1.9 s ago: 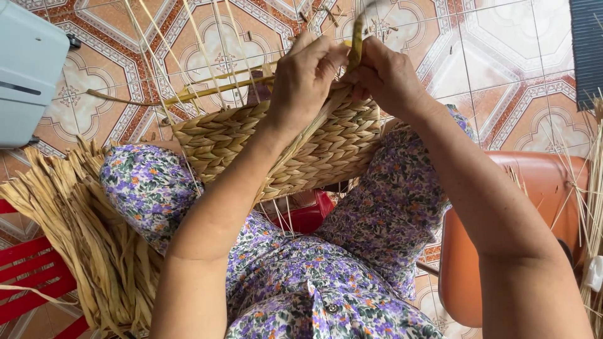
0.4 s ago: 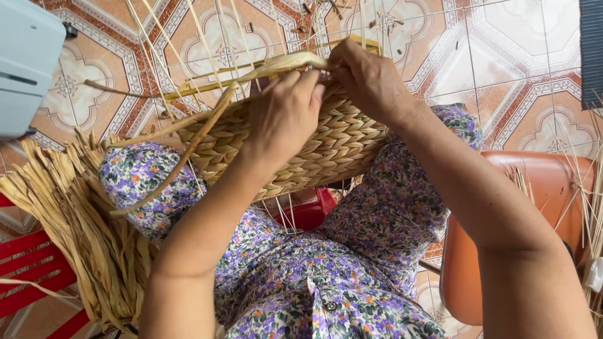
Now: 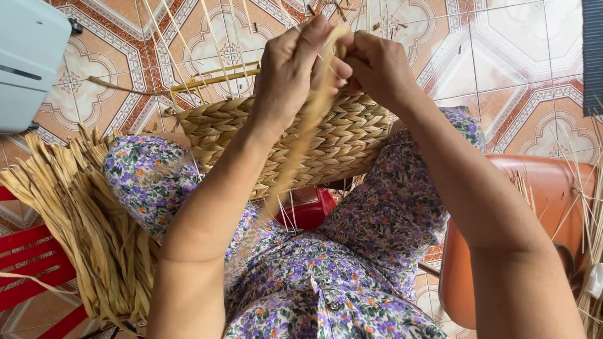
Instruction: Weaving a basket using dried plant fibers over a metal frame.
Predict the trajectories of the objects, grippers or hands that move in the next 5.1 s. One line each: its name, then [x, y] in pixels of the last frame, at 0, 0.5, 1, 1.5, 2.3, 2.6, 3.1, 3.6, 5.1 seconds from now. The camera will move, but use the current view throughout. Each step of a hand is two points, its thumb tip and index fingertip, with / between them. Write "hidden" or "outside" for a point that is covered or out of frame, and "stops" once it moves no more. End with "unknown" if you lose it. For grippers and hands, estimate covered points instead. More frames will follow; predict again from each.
dried fiber weaving strand: [297, 151] [191, 175] [189, 158] [183, 123] [197, 201] [297, 102] [239, 129] [171, 160] [179, 185]
left hand: [320, 32]/[338, 44] [289, 91]/[277, 72] [312, 97]/[309, 77] [320, 88]/[307, 86] [327, 92]/[324, 74] [288, 95]/[280, 86] [296, 85]/[296, 74] [290, 80]/[287, 70] [287, 113]/[284, 87]
right hand: [348, 56]/[350, 57] [332, 68]/[336, 64] [346, 57]/[351, 55] [319, 70]/[327, 68] [320, 76]/[323, 79] [320, 66]/[323, 63] [319, 69]/[324, 59] [304, 87]/[304, 76] [311, 59]/[313, 59]

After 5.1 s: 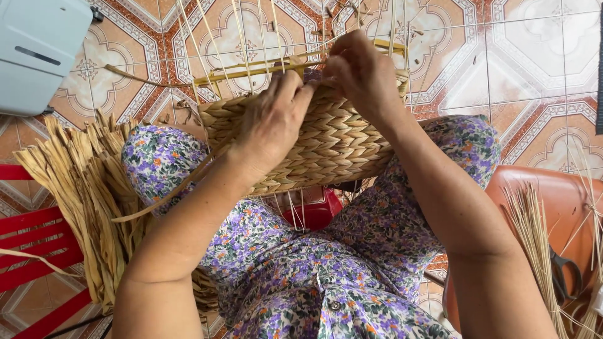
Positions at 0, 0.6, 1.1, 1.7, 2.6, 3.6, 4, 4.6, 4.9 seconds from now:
dried fiber weaving strand: [193, 177] [183, 130] [206, 186] [292, 143] [293, 136] [296, 140] stops
greenish dried fiber strand: hidden hidden hidden [314, 23] [339, 60] [295, 89] [280, 103] [269, 100] [222, 124]
left hand: [304, 112]/[304, 86] [303, 103]/[288, 87] [299, 97]/[297, 91] [297, 79]/[297, 85] [298, 77]/[297, 78] [306, 99]/[288, 111] [261, 99]/[270, 102] [236, 102]/[243, 101] [216, 130]/[211, 118]
right hand: [333, 60]/[335, 60] [308, 77]/[312, 74] [313, 77]/[318, 67] [315, 85]/[318, 80] [312, 70]/[320, 67] [433, 26]/[433, 13] [404, 43]/[386, 52] [415, 44]/[396, 53] [413, 45]/[397, 52]

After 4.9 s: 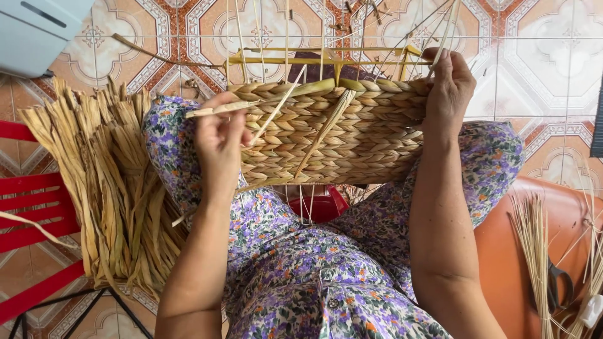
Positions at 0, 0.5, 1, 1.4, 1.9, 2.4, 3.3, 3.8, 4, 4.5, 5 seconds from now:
dried fiber weaving strand: [322, 132] [322, 132] [322, 132] [195, 154] [177, 33] [302, 32] [242, 99] [167, 100] [165, 130] [169, 150] [265, 66]
greenish dried fiber strand: [245, 104] [278, 98] [317, 90] [347, 81] [302, 121] [252, 166] [287, 73] [327, 19] [262, 44] [209, 79] [252, 53]
left hand: [238, 110]/[235, 96] [301, 59]/[304, 60] [327, 107]/[307, 90] [313, 93]/[312, 83] [313, 86]/[295, 82] [323, 69]/[327, 71] [271, 68]/[276, 73] [305, 50]/[302, 57] [302, 78]/[299, 75] [280, 103]/[275, 74] [264, 76]/[247, 62]
right hand: [447, 50]/[428, 54] [448, 51]/[429, 56] [430, 60]/[446, 44] [412, 69]/[406, 57] [318, 68]/[323, 64] [328, 68]/[327, 65] [309, 74]/[306, 65] [316, 60]/[316, 58] [307, 66]/[303, 64] [303, 59]/[305, 55] [281, 72]/[284, 66]

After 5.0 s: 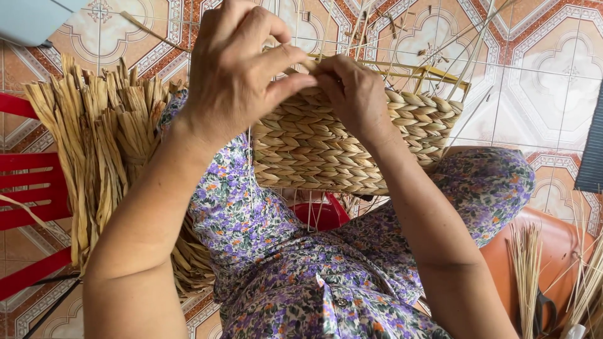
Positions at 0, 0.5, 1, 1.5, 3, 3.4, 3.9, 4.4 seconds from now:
woven fiber basket on metal frame: [352, 132] [354, 131] [353, 129] [354, 132] [348, 132] [346, 133] [329, 136] [331, 133]
dried fiber weaving strand: [306, 68] [297, 81] [290, 92] [199, 60] [187, 109] [181, 114] [222, 107] [222, 107]
greenish dried fiber strand: [293, 53] [345, 31] [193, 53] [164, 44] [275, 56] [278, 82] [260, 73] [260, 73]
left hand: [313, 79]/[298, 63] [335, 52]/[331, 63] [274, 74]/[268, 70] [273, 74]/[283, 71] [314, 92]/[304, 91] [273, 86]/[256, 77] [109, 58]/[116, 66] [93, 110]/[97, 119]
right hand: [318, 76]/[322, 71] [338, 64]/[334, 67] [318, 68]/[324, 69] [321, 69]/[319, 65] [309, 68]/[307, 67] [297, 72]/[298, 69] [330, 104]/[325, 74] [363, 122]/[356, 111]

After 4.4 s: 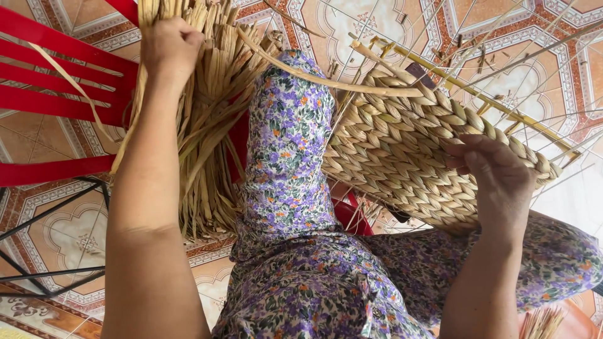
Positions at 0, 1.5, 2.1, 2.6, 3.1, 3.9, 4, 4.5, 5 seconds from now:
woven fiber basket on metal frame: [429, 149] [452, 156] [454, 154] [457, 156] [457, 155] stops
long dried fiber strand: hidden [273, 7] [280, 59] [235, 74] [233, 66] [261, 108] [241, 116] [361, 105] [322, 119]
dried fiber weaving strand: [320, 81] [360, 92] [272, 86] [279, 79] [291, 32] [441, 33] [434, 35] [389, 9] [379, 35]
greenish dried fiber strand: [382, 61] [397, 73] hidden hidden hidden hidden hidden hidden hidden
left hand: [199, 36]/[198, 46] outside [420, 102]/[423, 85] [416, 90]/[409, 86] [389, 79]/[404, 77] [435, 50]/[421, 51] [432, 69]/[421, 76] [375, 46]/[431, 31] [381, 50]/[398, 18]
right hand: [471, 151]/[468, 137] [445, 80]/[457, 61] [435, 116]/[443, 116] [454, 75]/[455, 79] [471, 80]/[458, 80] [439, 64]/[442, 62] [431, 62]/[432, 64] [415, 70]/[411, 68] [404, 71]/[411, 69]

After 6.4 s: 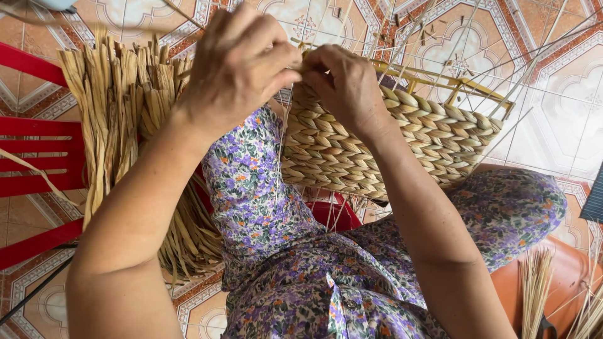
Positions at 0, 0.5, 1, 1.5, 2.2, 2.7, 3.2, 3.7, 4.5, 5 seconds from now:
long dried fiber strand: [141, 28] [305, 12] [160, 21] [136, 51] [309, 145] [347, 145] [378, 98] [345, 94] hidden hidden
dried fiber weaving strand: hidden [287, 85] [217, 110] hidden hidden [256, 127] stops
left hand: [300, 72]/[288, 62] [305, 60]/[304, 58] [278, 64]/[283, 39] [295, 69]/[306, 65] [281, 66]/[292, 76] [281, 45]/[271, 49] [255, 31]/[256, 20] [231, 17]/[238, 18] [142, 4]/[167, 16] [309, 212]/[317, 192]
right hand: [306, 72]/[311, 65] [323, 60]/[327, 53] [324, 58]/[336, 46] [326, 96]/[317, 58] [354, 84]/[336, 68] [379, 77]/[376, 58] [371, 86]/[367, 74] [375, 86]/[372, 73] [376, 82]/[372, 71] [282, 50]/[284, 39]

